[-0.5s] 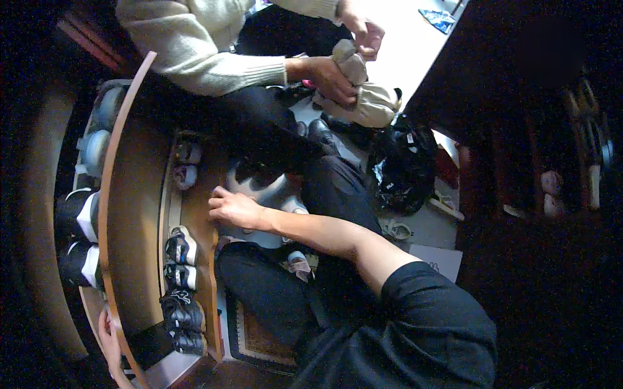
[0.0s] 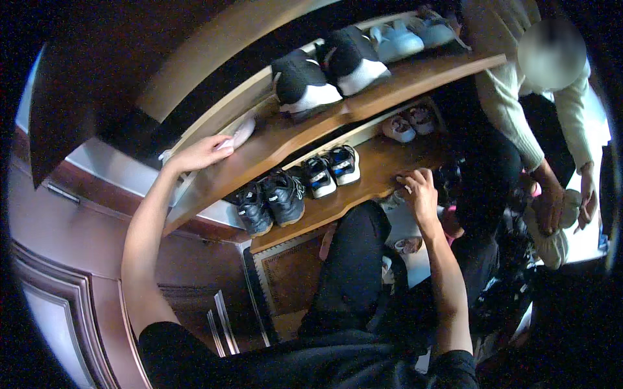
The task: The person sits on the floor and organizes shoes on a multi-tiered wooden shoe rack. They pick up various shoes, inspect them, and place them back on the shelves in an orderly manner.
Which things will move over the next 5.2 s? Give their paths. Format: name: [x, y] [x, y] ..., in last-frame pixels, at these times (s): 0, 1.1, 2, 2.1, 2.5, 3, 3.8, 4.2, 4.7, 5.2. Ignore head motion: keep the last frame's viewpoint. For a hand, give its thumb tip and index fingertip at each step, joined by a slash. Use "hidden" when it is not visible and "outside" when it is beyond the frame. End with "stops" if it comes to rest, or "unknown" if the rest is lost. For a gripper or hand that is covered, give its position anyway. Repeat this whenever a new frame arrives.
small pale pink shoe: [238, 134] [253, 120] [257, 119] [267, 112] stops
left hand: [234, 151]/[233, 138] [253, 135]/[252, 123] [222, 95]/[250, 112] [236, 106]/[254, 107] [271, 125]/[267, 94] [245, 115]/[244, 90] [259, 184]/[260, 164] [305, 220]/[307, 207] [295, 211]/[280, 185] [298, 195]/[293, 183]

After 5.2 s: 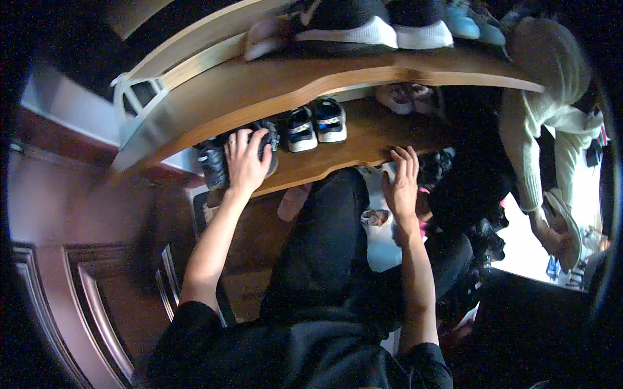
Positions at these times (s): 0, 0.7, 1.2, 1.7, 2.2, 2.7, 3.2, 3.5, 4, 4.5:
small pink and white child's sandal: [351, 239] [351, 239] [351, 239] [351, 239] [351, 239] [351, 239] [351, 239] [351, 239] [344, 242] [356, 218]
left hand: [267, 147]/[263, 132] [255, 136]/[253, 132] [254, 134]/[253, 128] [262, 141]/[262, 136] [260, 144]/[258, 137] [269, 145]/[263, 137] [263, 143]/[262, 137] [261, 141]/[260, 136] [263, 135]/[261, 129] [255, 139]/[254, 133]
right hand: [389, 175]/[393, 152] [381, 173]/[382, 148] [373, 170]/[382, 150] [383, 175]/[387, 150] [379, 174]/[382, 148] [386, 176]/[391, 150] [391, 190]/[396, 184] [349, 232]/[356, 223] [343, 221]/[345, 219] [349, 213]/[355, 201]

